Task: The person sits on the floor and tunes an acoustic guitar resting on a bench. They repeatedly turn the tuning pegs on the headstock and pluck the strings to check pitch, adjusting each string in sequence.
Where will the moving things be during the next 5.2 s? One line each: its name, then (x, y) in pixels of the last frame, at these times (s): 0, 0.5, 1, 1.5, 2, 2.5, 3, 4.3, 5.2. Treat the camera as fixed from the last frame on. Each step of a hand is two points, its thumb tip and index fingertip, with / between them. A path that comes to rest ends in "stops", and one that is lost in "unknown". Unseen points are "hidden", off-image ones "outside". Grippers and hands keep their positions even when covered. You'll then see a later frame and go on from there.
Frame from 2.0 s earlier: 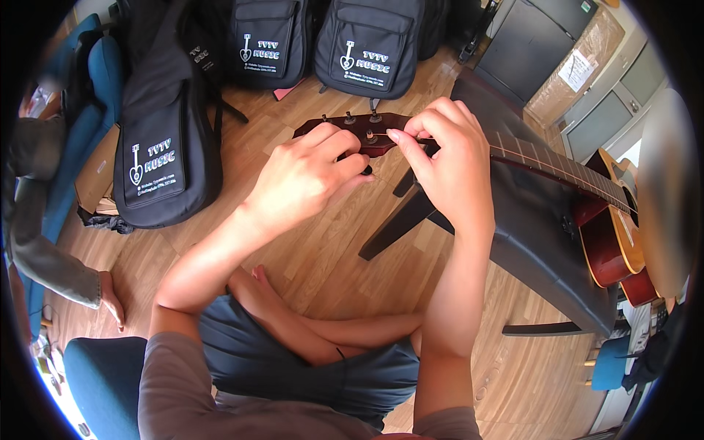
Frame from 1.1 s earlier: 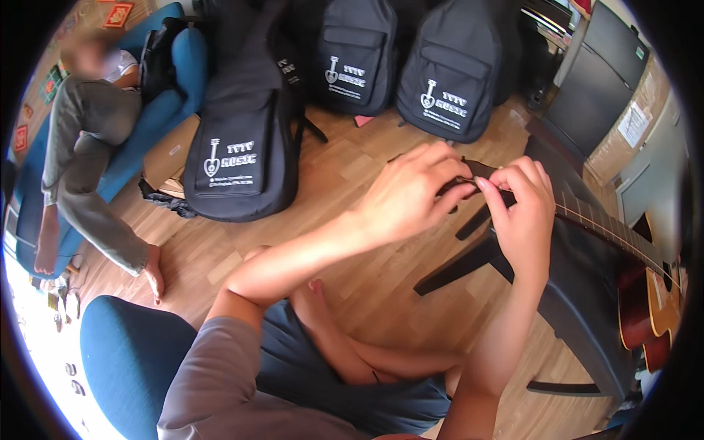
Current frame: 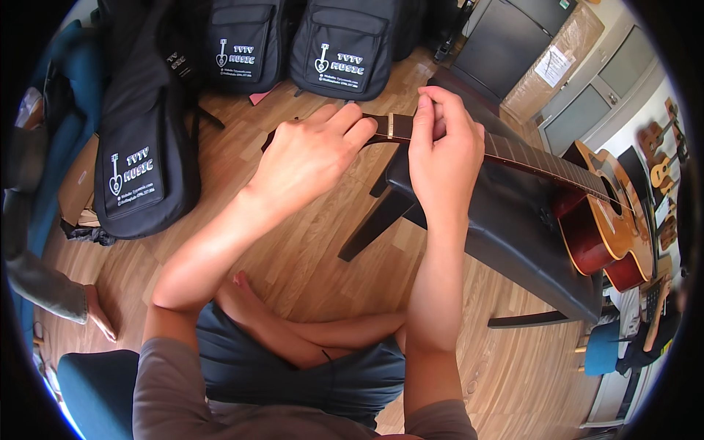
bronze guitar string: (512, 162) (504, 156) (502, 154) (497, 155) (489, 154) stops
left hand: (346, 143)/(359, 128) (347, 140)/(357, 128) (354, 135)/(359, 124) (347, 150)/(352, 125) (341, 166)/(342, 156) (336, 171)/(340, 153) (353, 133)/(355, 126) (344, 172)/(349, 160) (349, 173)/(343, 166)
right hand: (424, 101)/(423, 96) (388, 113)/(394, 113) (375, 136)/(383, 131) (373, 133)/(386, 134) (374, 131)/(387, 134) (376, 131)/(389, 133) stops

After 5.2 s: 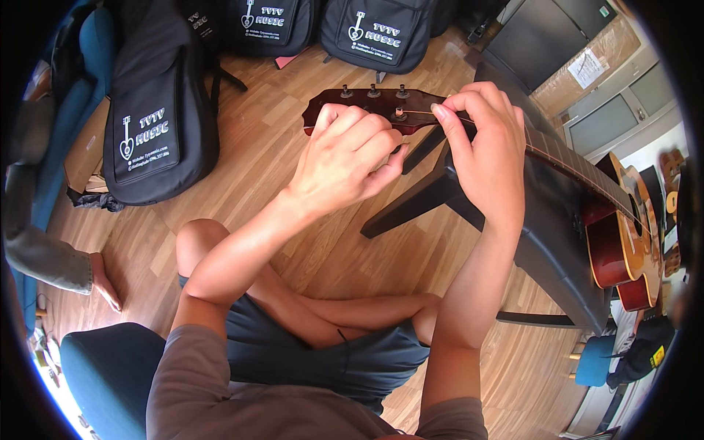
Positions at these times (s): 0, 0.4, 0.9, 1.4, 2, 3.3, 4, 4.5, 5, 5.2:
black tuning peg: (395, 150) (393, 148) (390, 147) (392, 146) (390, 144) (368, 136) (348, 135) (340, 132) (366, 141) (378, 141)
left hand: (398, 151)/(395, 144) (386, 157)/(400, 145) (375, 160)/(396, 144) (394, 157)/(386, 140) (379, 117)/(390, 98) (368, 138)/(356, 130) (346, 134)/(336, 128) (340, 131)/(331, 122) (367, 146)/(357, 133) (377, 151)/(367, 135)
right hand: (438, 108)/(449, 110) (437, 108)/(448, 109) (431, 114)/(440, 110) (432, 113)/(441, 108) (437, 108)/(444, 104) (449, 114)/(458, 103) (645, 240)/(650, 229) (647, 242)/(648, 232) (642, 238)/(641, 228) (627, 222)/(627, 214)

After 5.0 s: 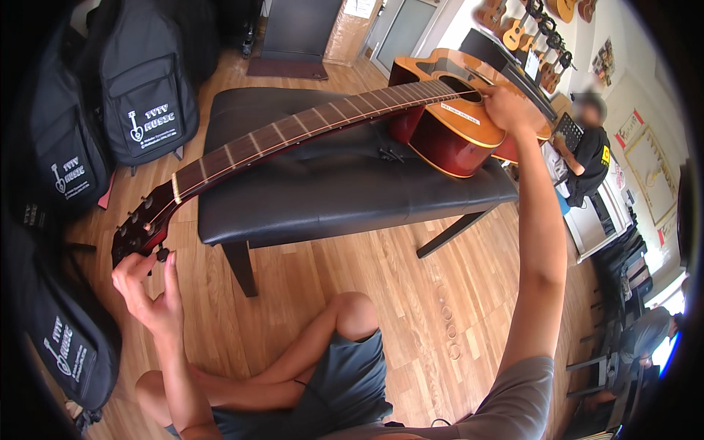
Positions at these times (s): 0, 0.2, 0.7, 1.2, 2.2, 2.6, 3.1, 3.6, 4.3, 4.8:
black tuning peg: (163, 255) (168, 249) (171, 246) stops
bronze guitar string: (308, 134) (316, 130) (246, 156) (182, 199) (270, 149) (279, 149) (278, 155) (264, 164) (284, 149) (275, 147)
left hand: (169, 256)/(152, 257) (175, 255)/(156, 254) (178, 253)/(157, 252) (186, 251)/(164, 253) (170, 268)/(165, 241) (174, 266)/(163, 249) (175, 267)/(164, 249) (175, 272)/(167, 250) (185, 256)/(164, 254) (180, 245)/(168, 253)
right hand: (488, 97)/(481, 90) (457, 101)/(453, 94) (267, 159)/(254, 133) (187, 192)/(181, 174) (170, 207)/(166, 195) (181, 209)/(157, 204) (175, 217)/(161, 210) (164, 228)/(162, 221) (174, 199)/(167, 179) (182, 206)/(174, 197)

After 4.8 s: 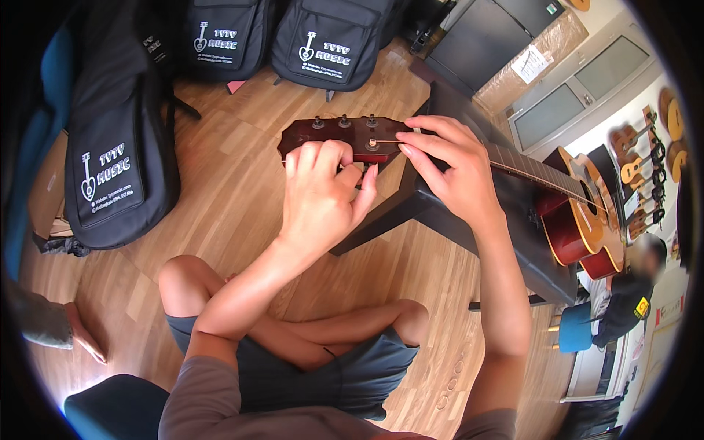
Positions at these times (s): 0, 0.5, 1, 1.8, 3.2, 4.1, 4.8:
bronze guitar string: (506, 166) (510, 167) (470, 157) (470, 155) (481, 159) (482, 160) (456, 150)
left hand: (372, 175)/(356, 173) (355, 185)/(370, 165) (349, 183)/(367, 167) (344, 182)/(360, 167) (361, 188)/(359, 165) (352, 183)/(367, 169) (353, 184)/(368, 170)
right hand: (407, 149)/(406, 136) (416, 151)/(417, 139) (469, 152)/(467, 144) (471, 151)/(469, 139) (474, 148)/(473, 139) (474, 150)/(472, 140) (448, 140)/(448, 133)

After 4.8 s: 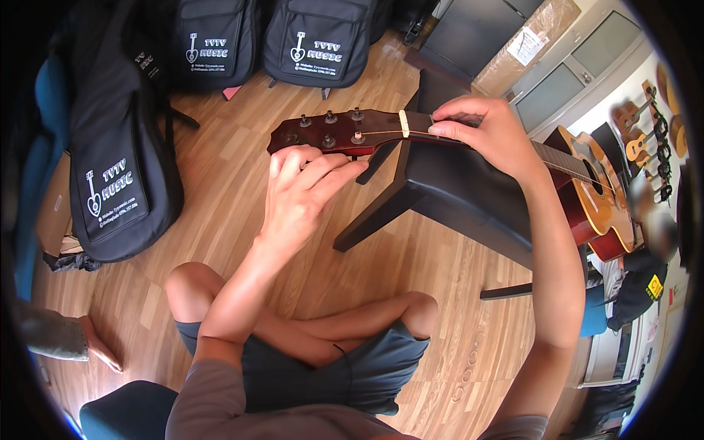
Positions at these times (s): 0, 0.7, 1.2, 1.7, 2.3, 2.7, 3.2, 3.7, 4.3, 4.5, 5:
black tuning peg: (355, 166) (354, 170) (345, 165) (340, 166) (348, 170) (352, 169) (353, 169) (354, 167) stops
bronze guitar string: (445, 136) (466, 140) (467, 138) (490, 146) (482, 147) (482, 146) (466, 144) (453, 140) (376, 133) (367, 133) (367, 136)
left hand: (344, 179)/(357, 164) (352, 181)/(355, 155) (337, 181)/(343, 156) (330, 181)/(338, 157) (338, 180)/(352, 164) (341, 179)/(353, 164) (343, 181)/(354, 164) (343, 183)/(354, 164) (347, 182)/(356, 165) stops
right hand: (436, 126)/(437, 120) (452, 131)/(455, 127) (457, 134)/(461, 120) (477, 130)/(481, 122) (503, 144)/(504, 134) (501, 142)/(504, 130) (455, 133)/(455, 122) (426, 128)/(428, 121) (387, 126)/(396, 114) (387, 132)/(389, 123) (390, 146)/(390, 140)

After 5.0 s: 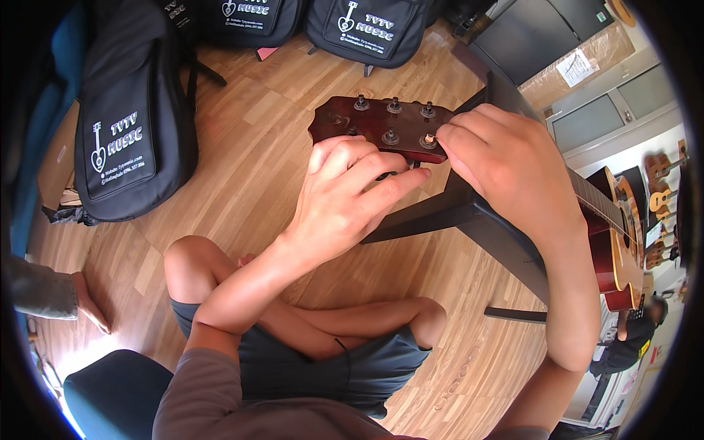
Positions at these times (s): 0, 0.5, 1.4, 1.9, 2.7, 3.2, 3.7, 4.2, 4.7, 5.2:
black tuning peg: (417, 172) (412, 168) (416, 173) (414, 171) (405, 176) (402, 172) (388, 163) (380, 158) stops
bronze guitar string: (437, 139) (445, 138) (453, 140) (457, 141) (593, 201) (491, 149) (559, 184) (556, 176) (544, 171) (542, 174)
left hand: (400, 187)/(421, 174) (399, 186)/(419, 171) (399, 188)/(415, 176) (399, 190)/(413, 174) (396, 185)/(404, 164) (388, 180)/(401, 160) (376, 170)/(386, 152) (367, 163)/(375, 143) stops
right hand: (461, 157)/(463, 151) (455, 131)/(442, 127) (403, 101)/(425, 120) (439, 101)/(453, 122) (443, 134)/(435, 125) (480, 145)/(473, 120) (568, 194)/(572, 178) (611, 200)/(612, 204) (635, 227)/(623, 230) (631, 228)/(623, 232)

